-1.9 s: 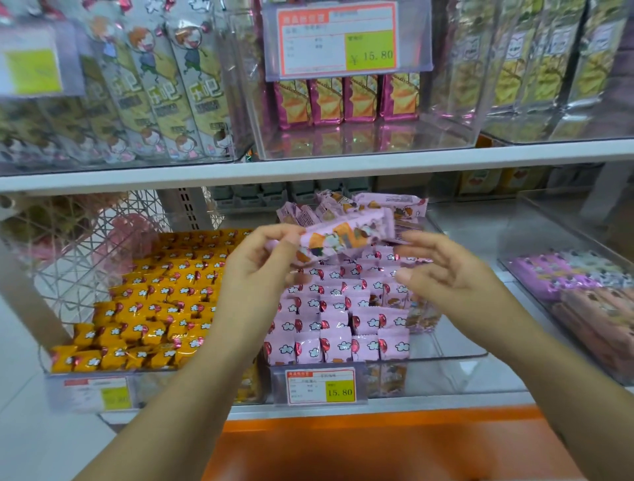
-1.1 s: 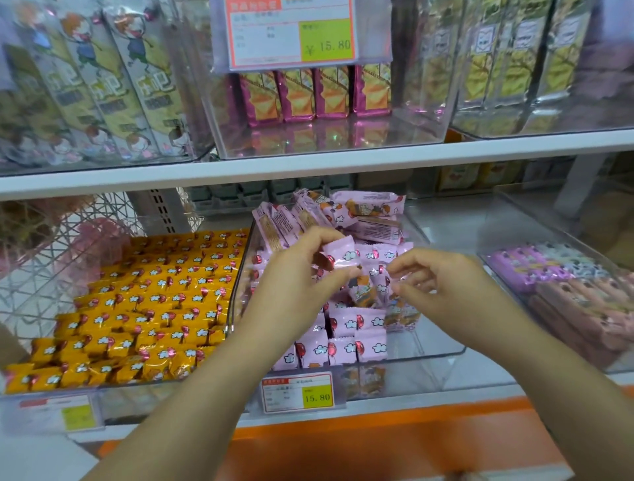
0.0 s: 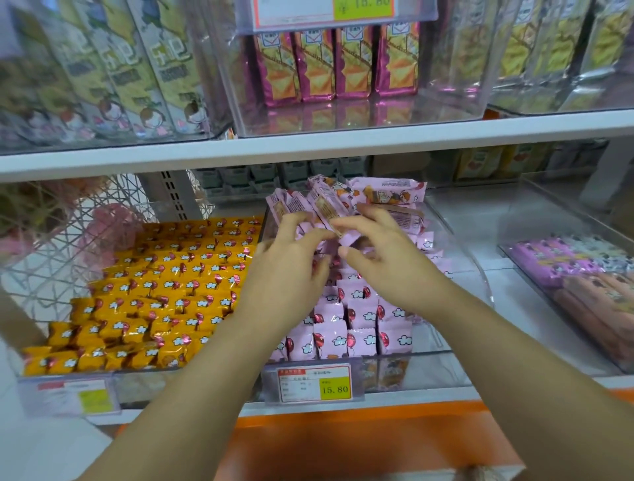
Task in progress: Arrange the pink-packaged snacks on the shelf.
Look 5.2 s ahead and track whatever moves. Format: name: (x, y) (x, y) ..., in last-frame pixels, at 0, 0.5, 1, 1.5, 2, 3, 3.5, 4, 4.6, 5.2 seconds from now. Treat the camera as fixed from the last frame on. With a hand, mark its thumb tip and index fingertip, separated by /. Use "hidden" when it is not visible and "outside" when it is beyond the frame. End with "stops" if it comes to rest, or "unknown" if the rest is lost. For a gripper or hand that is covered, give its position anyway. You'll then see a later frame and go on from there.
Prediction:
pink snack packet: (332, 210) (396, 210) (442, 226) (459, 237) (439, 253) (438, 311) (418, 347) (424, 349) stops
pink snack packet: (302, 206) (302, 206) (326, 210) (351, 236) (407, 235) (433, 277) (412, 311) (417, 312) (417, 312) hidden
pink snack packet: (279, 206) (279, 206) (279, 206) (279, 206) (279, 206) (279, 206) (279, 206) (289, 209) (280, 206) (263, 221)
pink snack packet: hidden hidden hidden hidden (329, 222) (329, 222) (329, 222) (329, 222) (326, 217) (326, 239)
left hand: (328, 252)/(335, 231) (341, 258)/(345, 222) (336, 232)/(338, 229) (331, 224)/(320, 194) (387, 246)/(375, 247) (399, 332)/(391, 317) (394, 327)/(384, 317) (310, 238)/(303, 213) (293, 221)/(278, 208) (268, 224)/(255, 219)
right hand: (338, 243)/(325, 217) (411, 226)/(421, 201) (483, 188)/(471, 211) (505, 184)/(479, 200) (481, 228)/(454, 214) (409, 324)/(398, 257) (406, 323)/(380, 282) (363, 253)/(352, 232) (350, 242)/(331, 218) (343, 262)/(308, 249)

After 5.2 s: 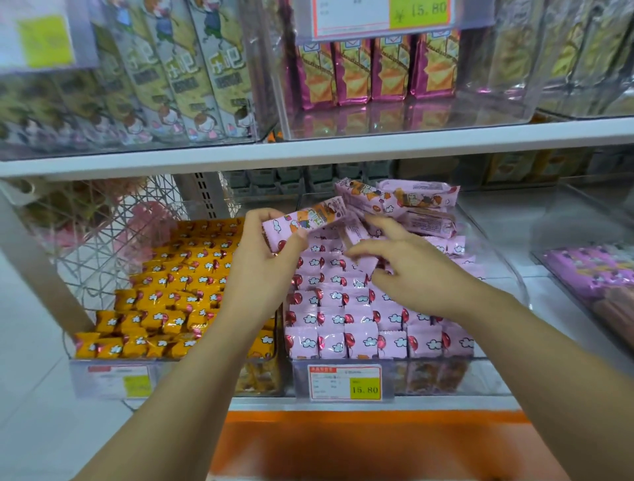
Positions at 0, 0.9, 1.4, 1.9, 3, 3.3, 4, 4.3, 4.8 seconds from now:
pink snack packet: (305, 221) (390, 237) (386, 244) (440, 235) (484, 282) hidden hidden hidden hidden
pink snack packet: (358, 240) (516, 238) (441, 283) hidden hidden hidden hidden hidden hidden
pink snack packet: (369, 197) (369, 197) (369, 197) (369, 197) (369, 197) (381, 200) (381, 213) (398, 215) (471, 227)
pink snack packet: (428, 223) (428, 223) (428, 223) (428, 223) (428, 223) (428, 223) (434, 219) (479, 231) (585, 261)
left hand: (303, 224)/(291, 219) (379, 241)/(371, 225) (372, 244)/(373, 232) (421, 242)/(422, 211) (470, 282)/(471, 271) (371, 214)/(383, 177) (370, 227)/(373, 195) (396, 237)/(383, 197) (522, 257)/(489, 190)
right hand: (373, 264)/(338, 249) (516, 221)/(530, 203) (432, 264)/(429, 271) (486, 238)/(463, 223) (480, 245)/(467, 230) (446, 233)/(441, 206) (442, 218)/(440, 210) (486, 198)/(489, 196) (548, 217)/(577, 225)

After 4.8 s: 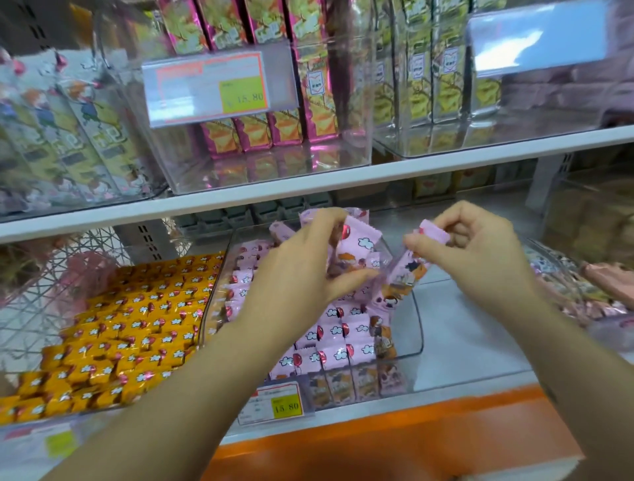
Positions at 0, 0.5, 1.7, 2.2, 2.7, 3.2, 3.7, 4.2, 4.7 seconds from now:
pink snack packet: (355, 248) (317, 255) (361, 299) hidden hidden hidden hidden hidden hidden
pink snack packet: (408, 270) (387, 337) hidden hidden hidden hidden hidden hidden hidden
pink snack packet: (342, 215) (342, 215) (342, 215) (344, 219) (365, 226) (395, 257) (386, 294) hidden hidden
left hand: (384, 270)/(356, 217) (334, 243)/(317, 240) (354, 289)/(366, 282) (321, 229)/(327, 197) (356, 244)/(358, 213) (379, 297)/(375, 292) (361, 294)/(360, 304) (305, 255)/(308, 232) (286, 253)/(302, 238)
right hand: (401, 235)/(428, 237) (363, 318)/(376, 328) (373, 323)/(371, 316) (367, 234)/(366, 227) (362, 234)/(365, 211) (389, 261)/(389, 234) (377, 288)/(374, 279) (379, 275)/(374, 274) (379, 277)/(374, 272)

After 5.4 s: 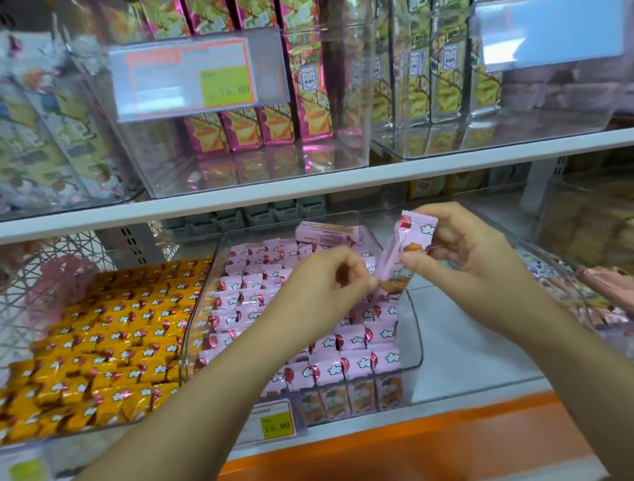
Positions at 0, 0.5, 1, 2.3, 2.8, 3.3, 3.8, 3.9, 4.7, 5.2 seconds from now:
pink snack packet: (406, 250) (394, 302) (376, 318) hidden hidden hidden hidden hidden hidden hidden
pink snack packet: (328, 234) (328, 234) (328, 234) (376, 258) (414, 285) (417, 299) (404, 339) (406, 352) (406, 360) (410, 358)
left hand: (381, 277)/(372, 282) (370, 322)/(367, 326) (372, 316)/(368, 321) (373, 262)/(387, 248) (362, 293)/(369, 298) (380, 351)/(373, 350) (367, 350)/(362, 354) (369, 349)/(363, 353) (363, 352)/(358, 353) (362, 343)/(359, 354)
right hand: (392, 257)/(399, 222) (385, 291)/(375, 271) (379, 320)/(371, 325) (383, 263)/(388, 201) (411, 272)/(415, 239) (415, 292)/(407, 260) (389, 344)/(382, 305) (392, 355)/(385, 322) (390, 349)/(390, 316) (393, 356)/(396, 320)

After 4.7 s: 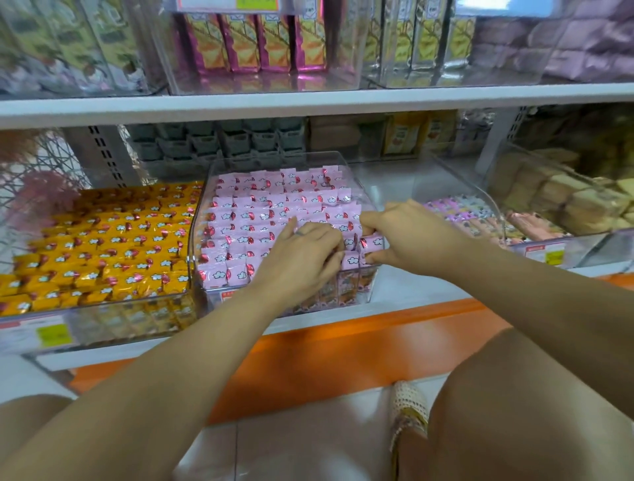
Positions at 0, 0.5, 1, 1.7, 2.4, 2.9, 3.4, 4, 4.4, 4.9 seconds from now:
pink snack packet: (372, 249) (375, 246) (410, 189) (414, 216) (375, 220) (343, 258) hidden hidden hidden hidden
left hand: (339, 252)/(334, 254) (339, 244)/(336, 252) (363, 226)/(353, 228) (369, 246)/(370, 238) (321, 249)/(330, 248) (325, 247)/(336, 241) (338, 284)/(342, 272) (302, 285)/(309, 252) (305, 269)/(312, 238) (362, 230)/(349, 198)
right hand: (360, 248)/(362, 225) (362, 252)/(366, 227) (397, 194)/(407, 162) (401, 216)/(409, 190) (376, 216)/(384, 199) (349, 264)/(350, 264) (391, 279)/(374, 266) (347, 289)/(342, 259) (328, 281)/(321, 243) (368, 210)/(358, 187)

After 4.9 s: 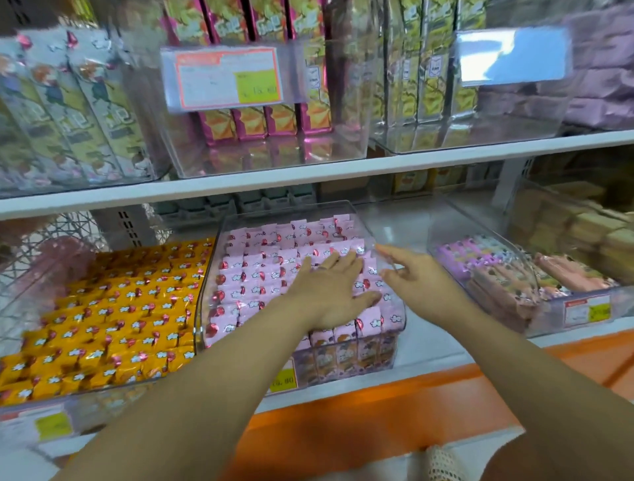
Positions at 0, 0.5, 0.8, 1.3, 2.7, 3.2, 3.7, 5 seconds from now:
left hand: (378, 290)/(363, 253) (359, 286)/(354, 248) (269, 336)/(271, 288) (229, 312)/(236, 273) (62, 373)/(84, 357) (51, 308)/(71, 295) (18, 55)/outside outside
right hand: (384, 268)/(371, 242) (373, 266)/(365, 240) (290, 328)/(285, 291) (252, 301)/(255, 268) (101, 356)/(119, 358) (68, 305)/(74, 303) (125, 55)/(123, 39) outside

